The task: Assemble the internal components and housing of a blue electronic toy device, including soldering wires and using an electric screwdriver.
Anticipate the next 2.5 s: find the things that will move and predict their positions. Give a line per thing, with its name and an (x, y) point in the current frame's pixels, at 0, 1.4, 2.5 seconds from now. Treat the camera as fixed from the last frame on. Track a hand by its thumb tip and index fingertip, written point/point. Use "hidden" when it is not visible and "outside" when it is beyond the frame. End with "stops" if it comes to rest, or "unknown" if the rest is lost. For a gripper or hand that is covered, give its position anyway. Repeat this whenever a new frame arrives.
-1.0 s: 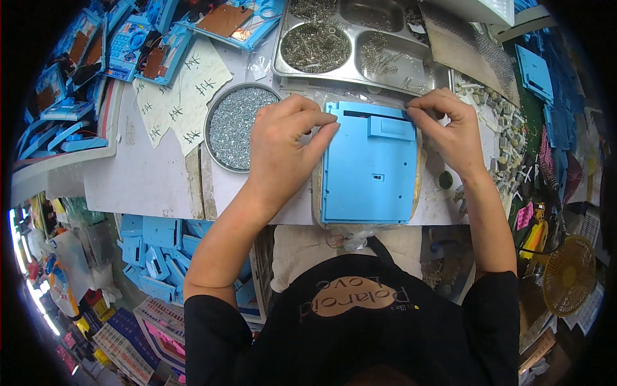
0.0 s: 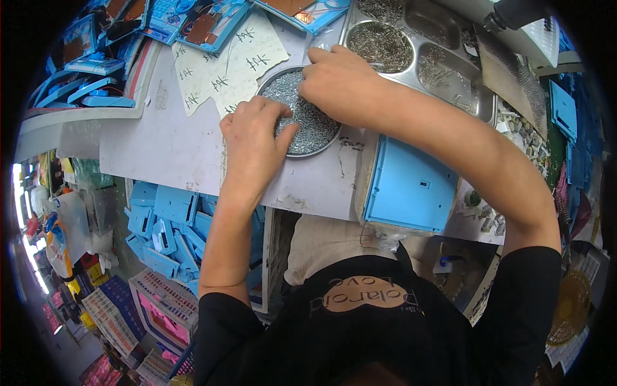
small silver screw: hidden (448, 199) (439, 177)
left hand: (290, 123)/(285, 118) (437, 199)/(437, 195) (422, 206)/(430, 200)
right hand: (322, 95)/(319, 91) (449, 205)/(464, 199) (440, 181)/(448, 171)

